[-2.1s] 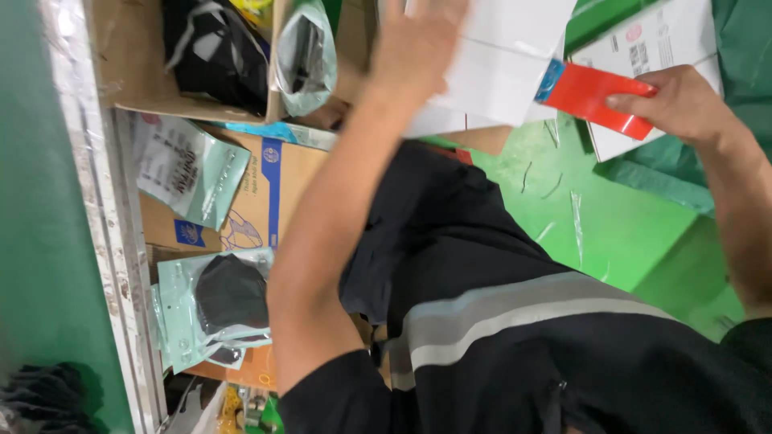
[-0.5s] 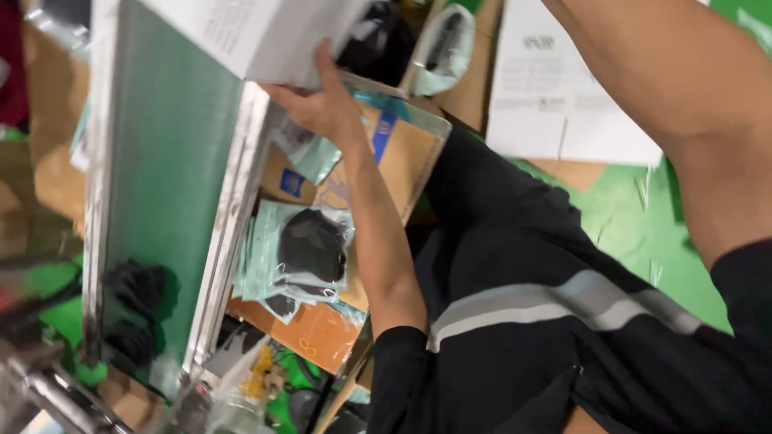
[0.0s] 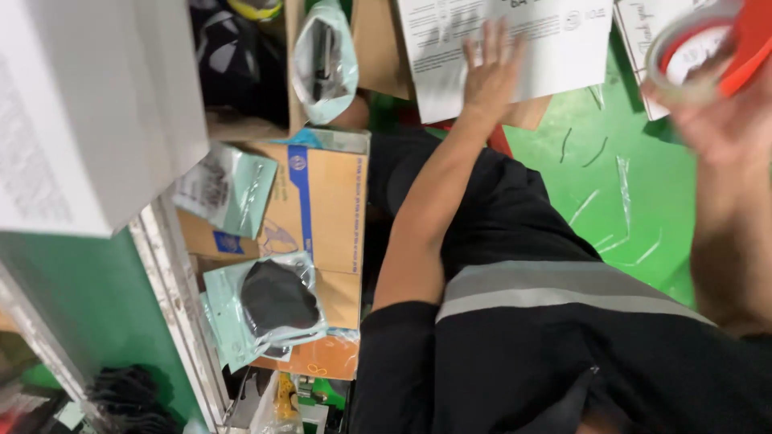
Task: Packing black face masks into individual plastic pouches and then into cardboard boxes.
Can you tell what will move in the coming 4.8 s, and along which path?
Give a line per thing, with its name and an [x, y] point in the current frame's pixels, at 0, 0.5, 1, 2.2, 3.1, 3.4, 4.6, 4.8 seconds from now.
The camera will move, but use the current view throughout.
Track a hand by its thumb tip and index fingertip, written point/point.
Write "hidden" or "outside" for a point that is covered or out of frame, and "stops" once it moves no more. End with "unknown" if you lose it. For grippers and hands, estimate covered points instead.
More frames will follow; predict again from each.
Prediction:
red tape dispenser: [718, 51] [739, 104] outside [753, 38] [709, 14] outside [605, 109] [628, 98]
white cardboard mask box: [507, 51] [568, 45] [550, 56] [570, 59] [549, 56] [565, 69] [542, 61] [540, 63]
left hand: [497, 81]/[518, 34] [497, 115]/[508, 84] [503, 138]/[513, 99] [563, 86]/[528, 17] [520, 81]/outside [524, 78]/[461, 10] [503, 50]/[451, 17] [503, 63]/[458, 20]
right hand: outside/[724, 38] outside/[757, 64] [611, 18]/outside [707, 79]/[731, 45] [752, 45]/[695, 61] outside [664, 121]/[655, 113] [700, 116]/[664, 108]

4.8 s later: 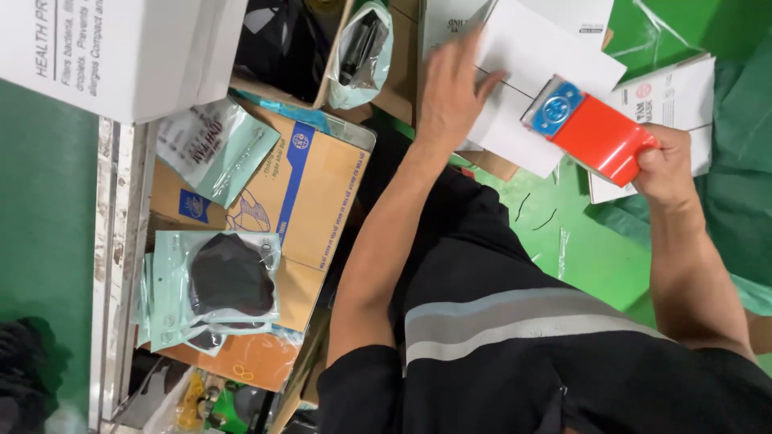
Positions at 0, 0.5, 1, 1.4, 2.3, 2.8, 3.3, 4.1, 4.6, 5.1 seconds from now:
red tape dispenser: [594, 133] [594, 125] [575, 128] [588, 125] [585, 127] [620, 145] [592, 92] hidden hidden hidden
white cardboard mask box: [537, 82] [541, 80] [540, 94] [535, 96] [546, 100] [540, 103] [504, 53] outside outside outside
left hand: [504, 76]/[475, 26] [533, 63]/[533, 56] [507, 72]/[500, 40] [444, 50]/[432, 34] [484, 141]/[505, 29] [526, 161]/[573, 62] [535, 133]/[573, 108] [277, 75]/[7, 58] outside [529, 78]/[535, 37]
right hand: [651, 153]/[618, 147] [653, 149]/[620, 141] [627, 141]/[618, 142] [629, 135]/[628, 146] [636, 128]/[644, 140] [628, 138]/[650, 154] [612, 88]/[598, 100] unknown

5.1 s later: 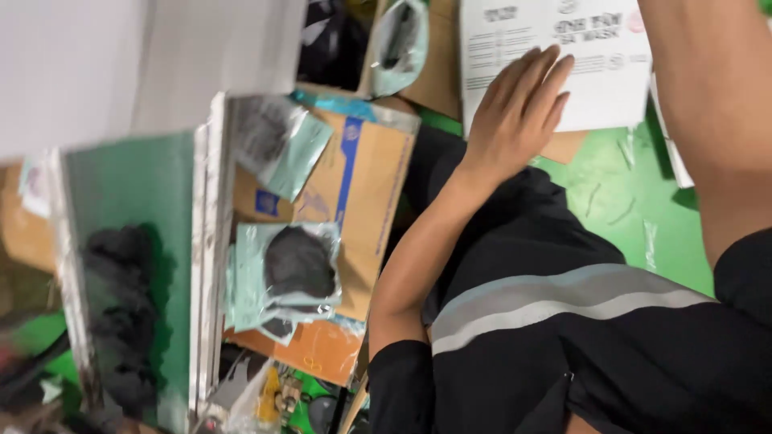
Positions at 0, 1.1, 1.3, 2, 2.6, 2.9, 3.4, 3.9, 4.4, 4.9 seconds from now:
red tape dispenser: hidden [715, 138] [755, 44] [749, 3] [725, 40] [691, 21] [698, 50] [707, 42] [736, 47] [760, 59]
white cardboard mask box: [557, 60] [592, 40] [621, 48] [572, 64] [540, 86] [534, 101] [546, 103] [557, 97] [569, 107] [574, 94]
left hand: [565, 96]/[561, 64] [553, 115]/[556, 99] [568, 128]/[574, 96] [451, 76]/[441, 56] [578, 100]/[519, 69] [527, 113]/[514, 85] [523, 115]/[453, 65] [522, 86]/[465, 67] [537, 91]/[481, 60] [527, 57]/[498, 49]
right hand: outside [745, 124]/[722, 116] outside/[756, 32] [679, 47]/outside [684, 87]/[711, 62] outside/[733, 25] [696, 92]/[685, 58] [668, 86]/[703, 63] [640, 88]/[715, 67] outside/[748, 51]

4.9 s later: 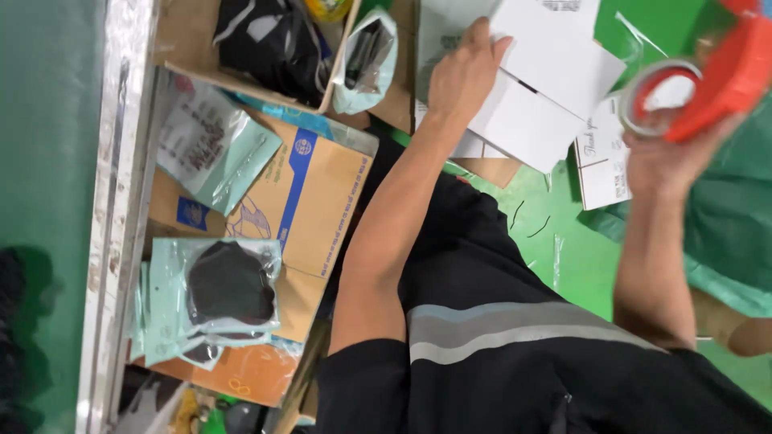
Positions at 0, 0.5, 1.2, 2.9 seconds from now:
red tape dispenser: [706, 84] [601, 119] [587, 106] [622, 133]
left hand: [509, 42]/[480, 27] [513, 40]/[522, 15] [505, 37]/[502, 38] [482, 105]/[502, 22]
right hand: [741, 123]/[695, 76] [638, 157]/[615, 130] [629, 136]/[614, 118] [644, 142]/[654, 146]

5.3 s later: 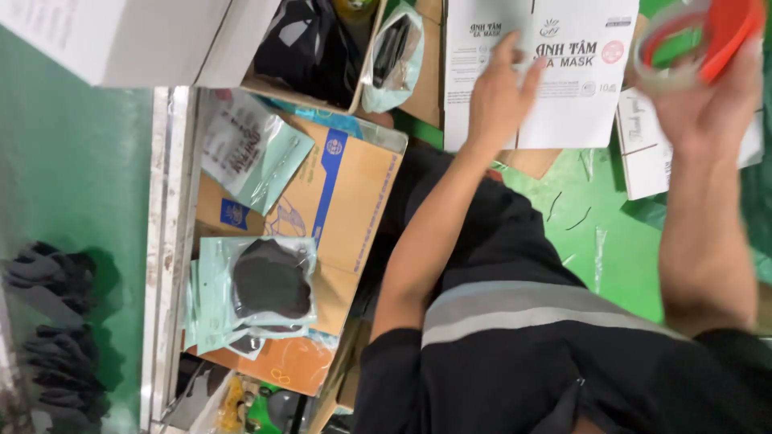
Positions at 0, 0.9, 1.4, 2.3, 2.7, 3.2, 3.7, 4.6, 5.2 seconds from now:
red tape dispenser: [702, 42] [634, 163] [695, 147] outside [714, 62] outside [688, 46] [621, 99] [613, 99]
white cardboard mask box: [539, 70] [541, 60] [593, 45] [643, 70] [585, 67] [568, 58] [558, 67] [557, 69] [558, 74]
left hand: [544, 64]/[514, 34] [503, 109]/[515, 90] [541, 110]/[544, 96] [535, 61]/[532, 25] [629, 64]/[551, 10] [564, 73]/[557, 25] [552, 94]/outside [542, 57]/[534, 51] [529, 40]/[536, 41]
right hand: [762, 42]/[713, 6] [650, 158]/[636, 150] [701, 144]/[699, 131] [758, 68]/outside [623, 96]/[700, 78] outside [733, 61]/[696, 40] [673, 120]/[649, 112] [650, 119]/[644, 110]

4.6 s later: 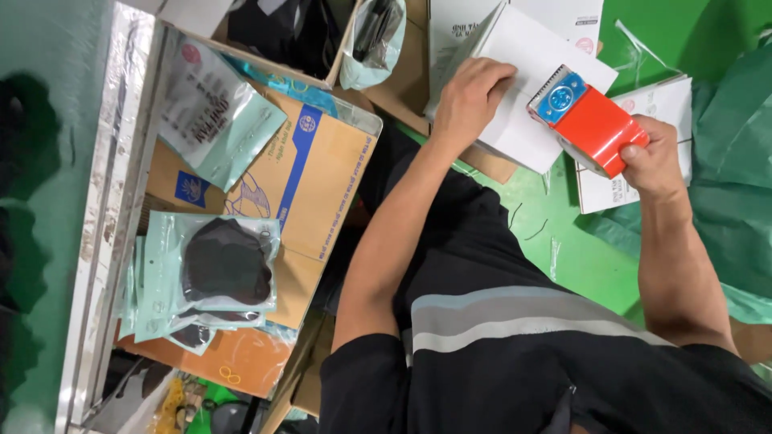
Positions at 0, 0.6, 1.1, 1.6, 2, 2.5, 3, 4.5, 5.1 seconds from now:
red tape dispenser: [589, 123] [581, 122] [568, 110] [574, 112] [672, 171] [647, 150] [620, 130] [540, 169] [599, 99]
white cardboard mask box: [531, 87] [535, 95] [531, 104] [547, 104] [536, 110] [530, 130] [513, 109] [592, 45] [562, 13]
left hand: [517, 74]/[510, 69] [506, 58]/[513, 59] [449, 82]/[443, 74] [496, 148]/[509, 45] [486, 138]/[508, 34] [569, 188]/[607, 145] [527, 48]/[492, 34] [516, 75]/[474, 33] [486, 49]/[482, 47]
right hand: [634, 146]/[613, 137] [614, 143]/[609, 134] [600, 128]/[601, 122] [609, 125]/[612, 117] [702, 181]/[702, 176] [653, 127]/[666, 137] [659, 117]/[622, 110] [558, 187]/[560, 167] [557, 118]/[568, 110]

